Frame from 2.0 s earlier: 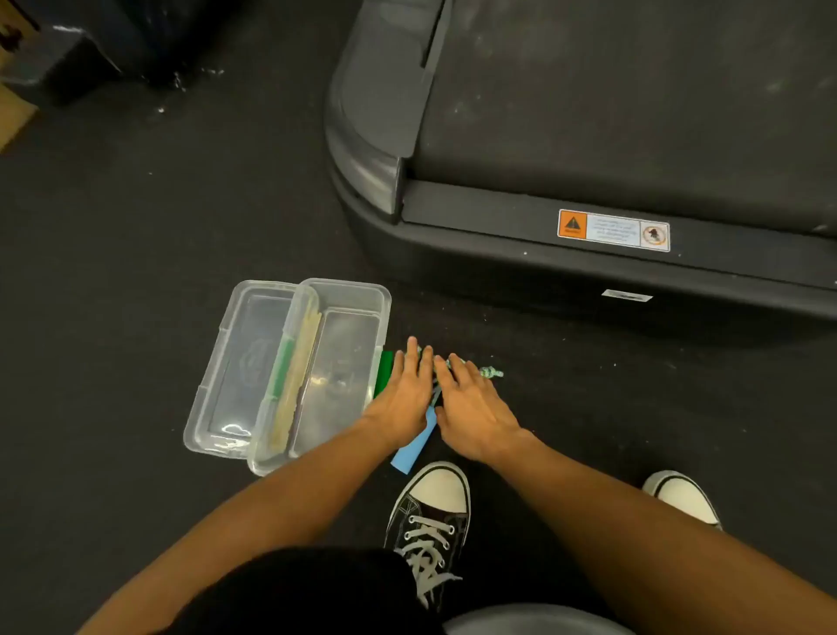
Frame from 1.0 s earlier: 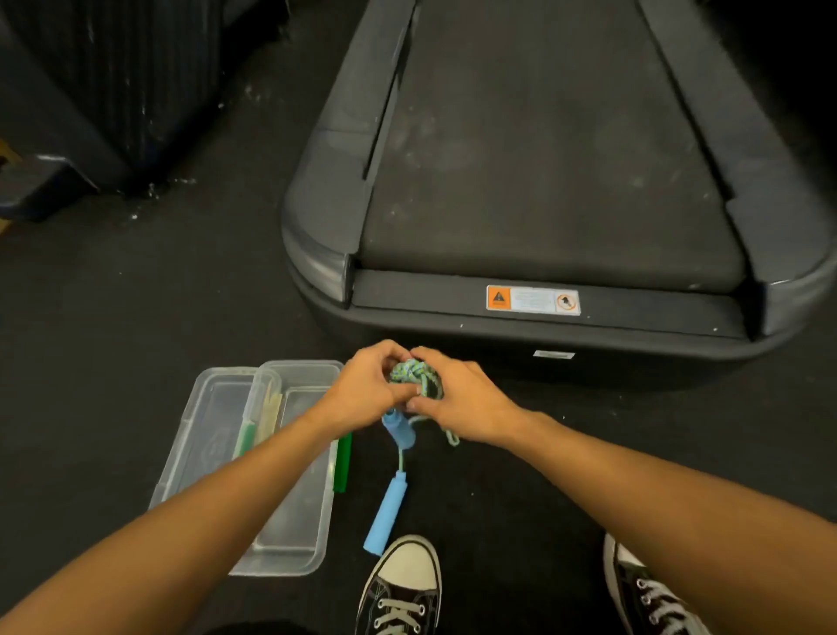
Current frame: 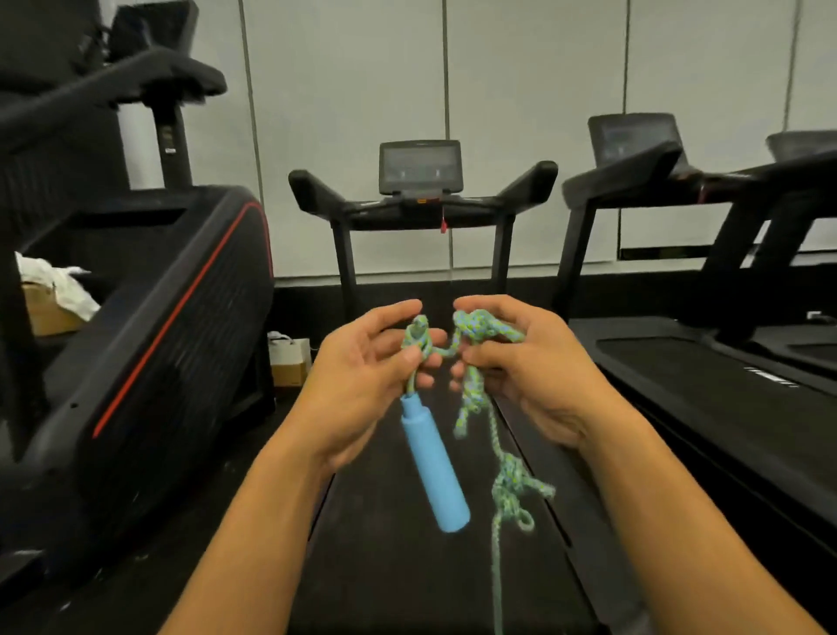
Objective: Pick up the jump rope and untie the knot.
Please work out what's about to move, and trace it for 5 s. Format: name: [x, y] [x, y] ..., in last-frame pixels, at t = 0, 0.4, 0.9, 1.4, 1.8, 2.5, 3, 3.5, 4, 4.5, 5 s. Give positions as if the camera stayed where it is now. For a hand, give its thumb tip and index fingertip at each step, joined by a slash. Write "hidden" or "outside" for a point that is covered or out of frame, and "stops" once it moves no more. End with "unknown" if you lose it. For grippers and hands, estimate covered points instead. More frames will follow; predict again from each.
green jump rope with blue handles: [471, 380] [480, 388] [460, 393] [495, 403] [497, 399] [453, 406] [468, 418] [468, 420] [473, 427] [464, 422] [464, 418]
left hand: [418, 355]/[424, 310] [416, 336]/[411, 288] [454, 328]/[445, 292] [464, 332]/[462, 310] [464, 337]/[471, 306] [435, 328]/[435, 298] [448, 334]/[464, 328] [442, 335]/[449, 329] [459, 341]/[469, 331] [447, 334]/[440, 300] [425, 327]/[434, 302]
right hand: [463, 360]/[451, 313] [513, 362]/[452, 297] [460, 327]/[446, 291] [477, 346]/[482, 313] [484, 340]/[484, 312] [455, 346]/[453, 323] [459, 362]/[466, 341] [467, 353]/[464, 335] [479, 355]/[467, 335] [465, 349]/[450, 330] [460, 348]/[449, 331]

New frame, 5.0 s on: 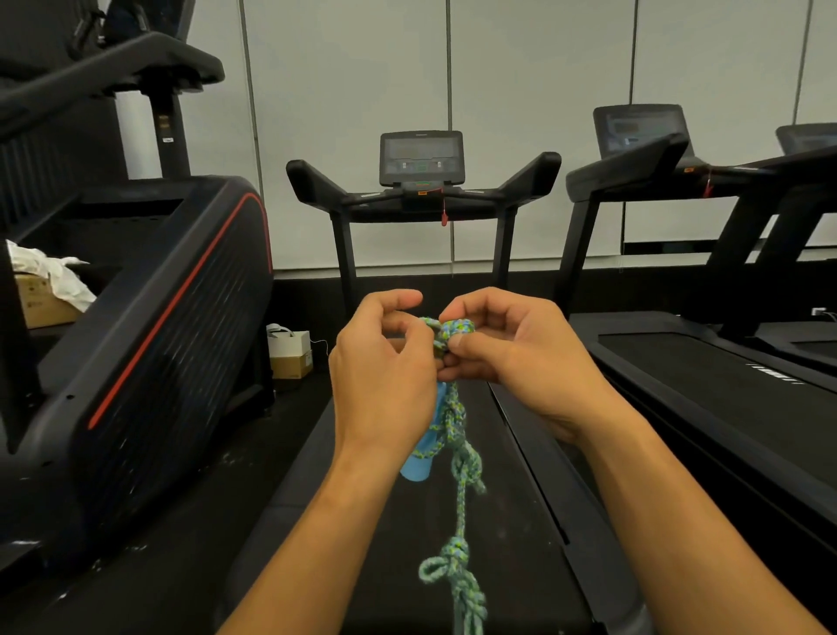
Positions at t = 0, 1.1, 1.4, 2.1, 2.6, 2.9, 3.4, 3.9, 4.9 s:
green jump rope with blue handles: [454, 419] [437, 429] [444, 427] [454, 422] [467, 426] [466, 426] [491, 427] [533, 415] [562, 401]
left hand: [416, 323]/[425, 297] [411, 323]/[431, 338] [412, 313]/[424, 315] [423, 317]/[413, 298] [464, 352]/[460, 322] [468, 335]/[473, 325] [418, 319]/[437, 312] [333, 294]/[367, 284] [319, 290]/[320, 307]
right hand: [452, 344]/[441, 327] [447, 352]/[437, 337] [459, 346]/[450, 331] [466, 341]/[461, 322] [477, 336]/[475, 317] [471, 334]/[475, 317] [481, 338]/[482, 324] [491, 335]/[474, 323] [518, 293]/[517, 313]

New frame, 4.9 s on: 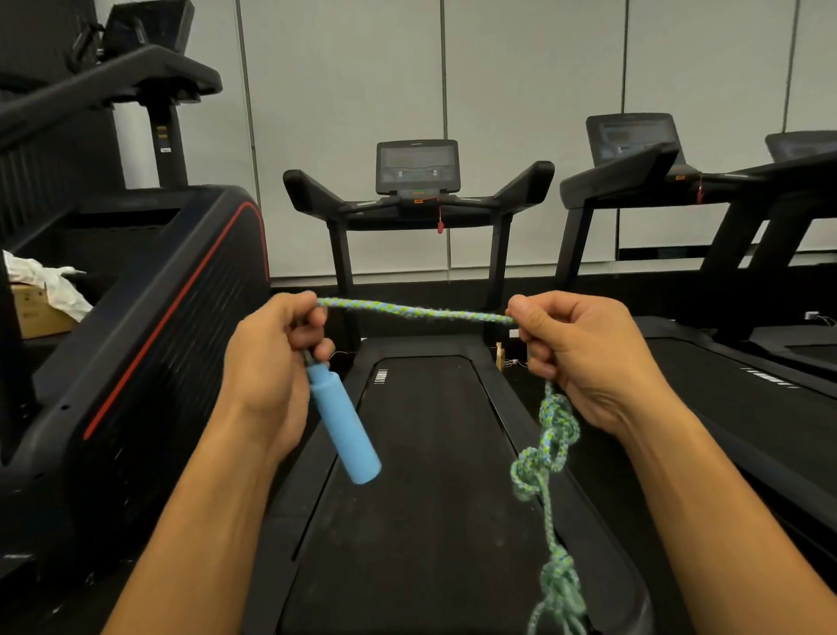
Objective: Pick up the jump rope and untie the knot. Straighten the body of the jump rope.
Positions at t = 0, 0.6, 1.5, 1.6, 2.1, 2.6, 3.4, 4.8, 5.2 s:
green jump rope with blue handles: [552, 408] [542, 397] [495, 418] [493, 416] [494, 403] [482, 399] [464, 396] [459, 394] [440, 387]
left hand: [314, 301]/[314, 318] [248, 281]/[283, 297] [442, 335]/[443, 347] [429, 331]/[435, 340] [403, 333]/[420, 325] [441, 341]/[444, 339] [459, 344]/[460, 328] [452, 324]/[454, 331] [446, 339]/[444, 317]
right hand: [508, 303]/[508, 322] [501, 329]/[493, 323] [453, 353]/[448, 339] [451, 360]/[442, 342] [452, 364]/[451, 347] [454, 338]/[450, 339] [464, 362]/[466, 315] [471, 319]/[445, 316] [465, 322]/[442, 303]

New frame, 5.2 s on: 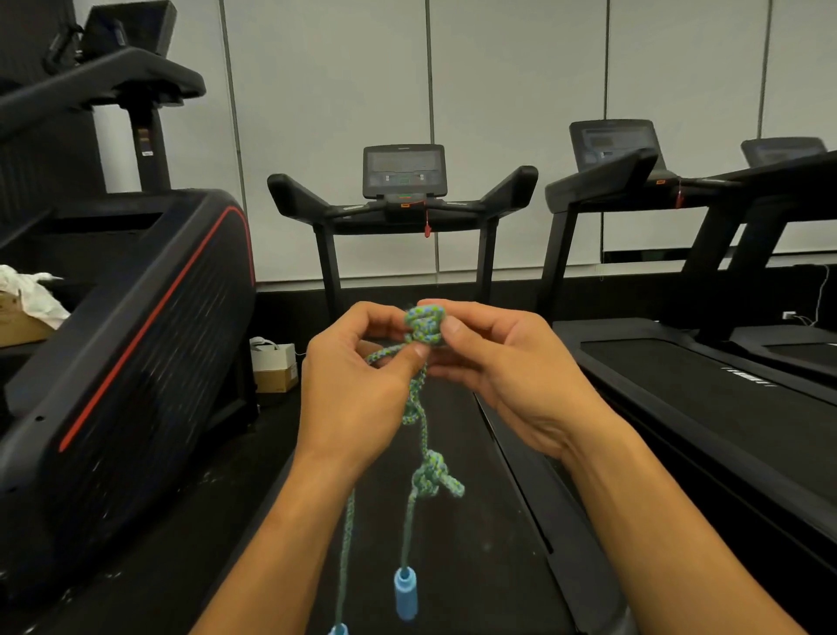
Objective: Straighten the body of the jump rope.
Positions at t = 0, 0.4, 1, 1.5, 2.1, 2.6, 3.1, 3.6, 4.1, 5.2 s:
green jump rope with blue handles: [417, 393] [419, 392] [418, 389] [425, 389] [417, 387] [428, 379] [413, 376] [423, 373] [422, 375] [429, 369]
left hand: [423, 345]/[420, 323] [424, 338]/[420, 317] [396, 331]/[407, 325] [405, 338]/[434, 325] [380, 322]/[392, 318] [418, 331]/[427, 331] [391, 319]/[391, 330] [413, 330]/[428, 328] [412, 341]/[419, 341] [419, 329]/[415, 327]
right hand: [442, 328]/[418, 309] [443, 345]/[430, 316] [440, 355]/[432, 335] [445, 357]/[433, 342] [428, 359]/[416, 346] [443, 352]/[430, 345] [424, 349]/[416, 341] [442, 343]/[430, 335] [435, 338]/[423, 332] [452, 331]/[438, 319]

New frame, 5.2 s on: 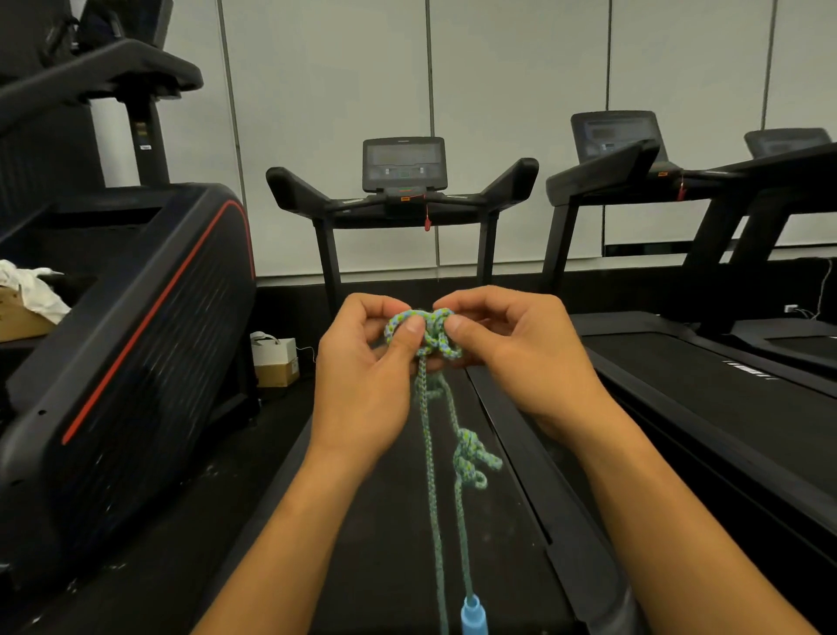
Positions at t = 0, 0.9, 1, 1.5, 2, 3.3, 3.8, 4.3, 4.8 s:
green jump rope with blue handles: [426, 360] [427, 377] [424, 379] [405, 367] [422, 359] [435, 399] [422, 326] [427, 328] [427, 340]
left hand: [416, 321]/[412, 318] [415, 332]/[434, 334] [407, 338]/[424, 343] [368, 319]/[383, 327] [349, 285]/[395, 331] [403, 308]/[411, 321] [330, 287]/[343, 300] [362, 297]/[379, 289] [408, 320]/[406, 326]
right hand: [449, 323]/[436, 310] [436, 339]/[424, 338] [434, 341]/[420, 340] [408, 334]/[396, 338] [448, 317]/[436, 313] [435, 332]/[422, 345] [433, 338]/[423, 359] [440, 315]/[428, 343] [436, 342]/[436, 356]

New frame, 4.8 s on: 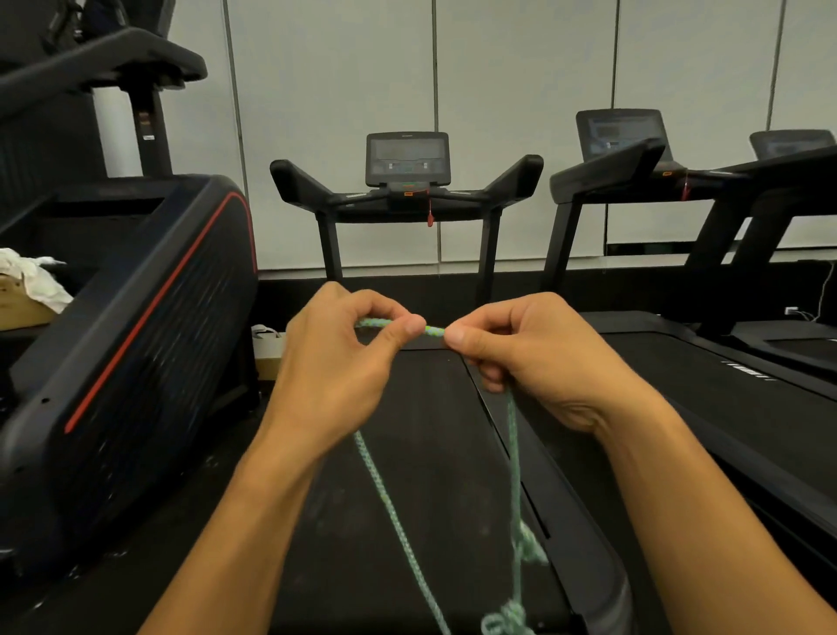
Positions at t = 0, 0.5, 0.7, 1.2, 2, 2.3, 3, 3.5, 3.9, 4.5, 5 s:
green jump rope with blue handles: [435, 333] [451, 310] [465, 384] [475, 390] [443, 368] [444, 368] [428, 363] [425, 359] [434, 361] [430, 356] [426, 360]
left hand: [417, 312]/[415, 318] [314, 282]/[333, 287] [420, 306]/[431, 322] [426, 334]/[408, 331] [452, 333]/[439, 310] [433, 335]/[429, 322] [412, 325]/[427, 338] [408, 323]/[422, 329] [421, 329]/[440, 326] [396, 314]/[413, 321] [397, 298]/[415, 321]
right hand: [445, 334]/[444, 348] [465, 318]/[459, 320] [422, 333]/[419, 335] [434, 354]/[438, 346] [447, 341]/[437, 309] [440, 341]/[440, 307] [438, 336]/[428, 319] [433, 338]/[421, 325] [445, 336]/[434, 321] [444, 337]/[431, 321] [436, 338]/[425, 324]

